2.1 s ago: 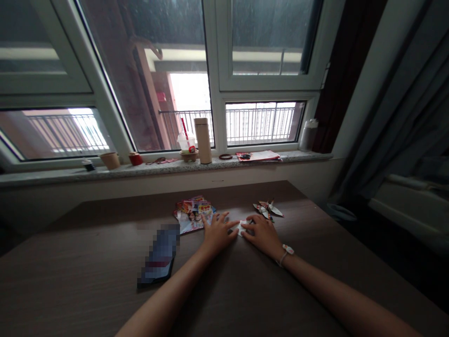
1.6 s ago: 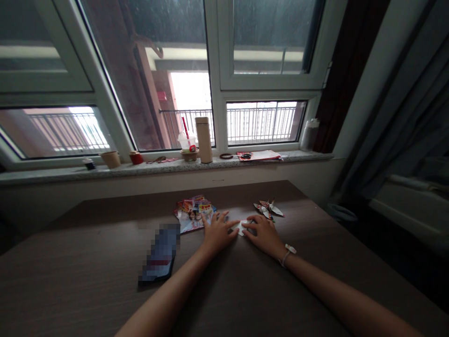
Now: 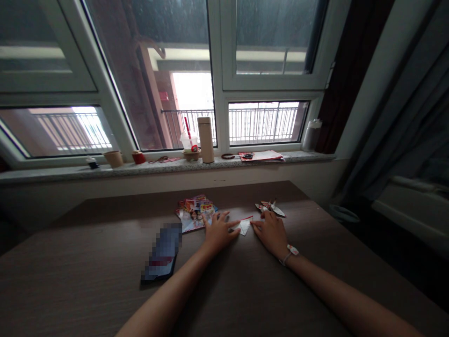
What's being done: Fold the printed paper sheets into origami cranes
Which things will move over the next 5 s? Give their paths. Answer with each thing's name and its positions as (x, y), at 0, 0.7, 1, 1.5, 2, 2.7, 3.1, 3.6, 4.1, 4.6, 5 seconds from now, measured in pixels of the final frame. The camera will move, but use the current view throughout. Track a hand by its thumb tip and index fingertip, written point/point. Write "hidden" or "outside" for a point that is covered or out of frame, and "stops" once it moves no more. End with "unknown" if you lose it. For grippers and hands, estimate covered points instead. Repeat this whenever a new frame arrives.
right hand: (254, 224)/(251, 223) (255, 222)/(254, 219) (255, 221)/(255, 221) (254, 220)/(256, 222) (250, 225)/(256, 222) (243, 238)/(254, 224) (250, 227)/(253, 227) (251, 225)/(255, 224) (257, 220)/(258, 221) (255, 221)/(253, 221) (248, 227)/(247, 229)

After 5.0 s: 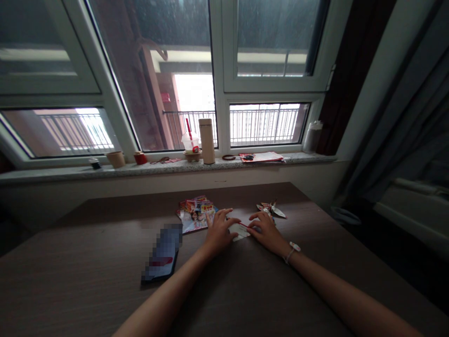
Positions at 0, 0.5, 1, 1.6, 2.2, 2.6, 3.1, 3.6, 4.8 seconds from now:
folded printed origami paper: (241, 231) (240, 220) (243, 218) (245, 223) stops
left hand: (235, 234)/(239, 222) (239, 229)/(242, 224) (244, 228)/(244, 220) stops
right hand: (248, 228)/(248, 230) (247, 230)/(250, 232) (246, 228)/(246, 226) (246, 224)/(248, 222) (247, 224)/(248, 221) (250, 223)/(249, 218) (247, 226)/(247, 217) stops

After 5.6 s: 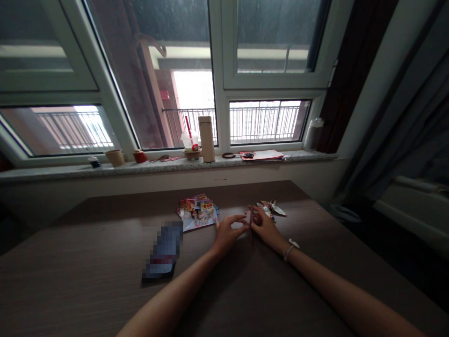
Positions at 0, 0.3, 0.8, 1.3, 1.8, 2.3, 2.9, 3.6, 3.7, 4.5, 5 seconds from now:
folded printed origami paper: (250, 220) (248, 220) (247, 224) (248, 226) (248, 225) (244, 229) stops
left hand: (248, 227)/(247, 217) (247, 229)/(244, 215) (242, 231)/(243, 218) (243, 228)/(243, 219) (242, 224)/(241, 218) (235, 226)/(238, 224) (240, 234)/(239, 229) (245, 237)/(241, 227) (245, 237)/(242, 226) (247, 238)/(244, 221) (247, 236)/(244, 220)
right hand: (249, 223)/(248, 208) (252, 220)/(248, 216) (252, 223)/(248, 216) (253, 221)/(250, 220) (252, 221)/(252, 223) (253, 226)/(248, 222) (250, 234)/(243, 232) (249, 231)/(245, 223) stops

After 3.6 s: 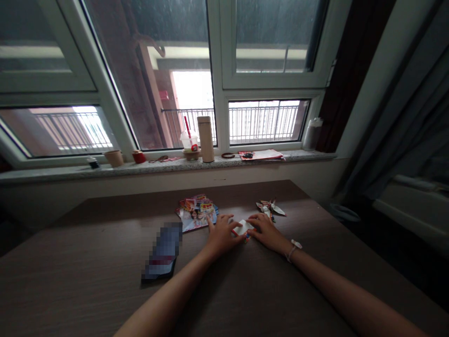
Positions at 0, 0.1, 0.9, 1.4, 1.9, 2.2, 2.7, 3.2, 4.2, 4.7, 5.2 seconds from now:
left hand: (245, 236)/(241, 227) (245, 236)/(241, 226) (247, 237)/(244, 221) (247, 236)/(243, 220) (248, 236)/(243, 219) (248, 236)/(243, 220) (246, 236)/(243, 221) (241, 236)/(241, 225) (237, 230)/(239, 225) stops
right hand: (248, 231)/(245, 222) (248, 232)/(245, 222) (249, 232)/(245, 223) (249, 231)/(246, 225) (250, 231)/(257, 233) (251, 230)/(252, 225) (250, 231)/(242, 227) (251, 231)/(243, 228) stops

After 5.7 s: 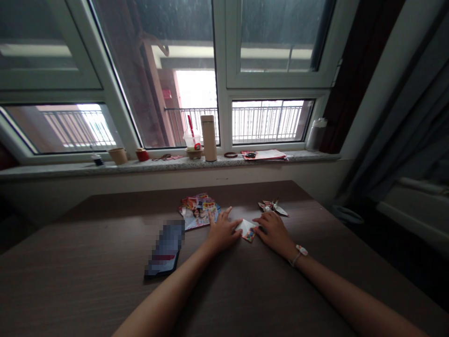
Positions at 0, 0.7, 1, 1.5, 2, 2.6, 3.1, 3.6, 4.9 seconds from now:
left hand: (241, 230)/(242, 221) (235, 227)/(236, 227) (234, 220)/(235, 222) (233, 219)/(235, 219) (240, 230)/(238, 223) (243, 231)/(241, 220) (243, 231)/(241, 220) (242, 232)/(240, 220) (238, 229)/(236, 228)
right hand: (254, 228)/(251, 223) (253, 226)/(249, 223) (251, 227)/(251, 225) (255, 229)/(254, 230) (251, 233)/(245, 231) (249, 229)/(243, 221) (249, 229)/(252, 226) (251, 228)/(253, 223) (249, 232)/(242, 223)

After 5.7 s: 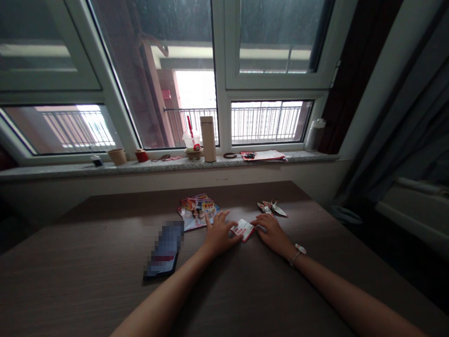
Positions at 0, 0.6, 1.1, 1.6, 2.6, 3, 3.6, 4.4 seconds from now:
right hand: (259, 227)/(250, 224) (254, 226)/(249, 227) (249, 225)/(249, 226) (246, 225)/(247, 225) (246, 224)/(247, 225) (246, 224)/(247, 225) (246, 223)/(248, 223) (249, 221)/(249, 222)

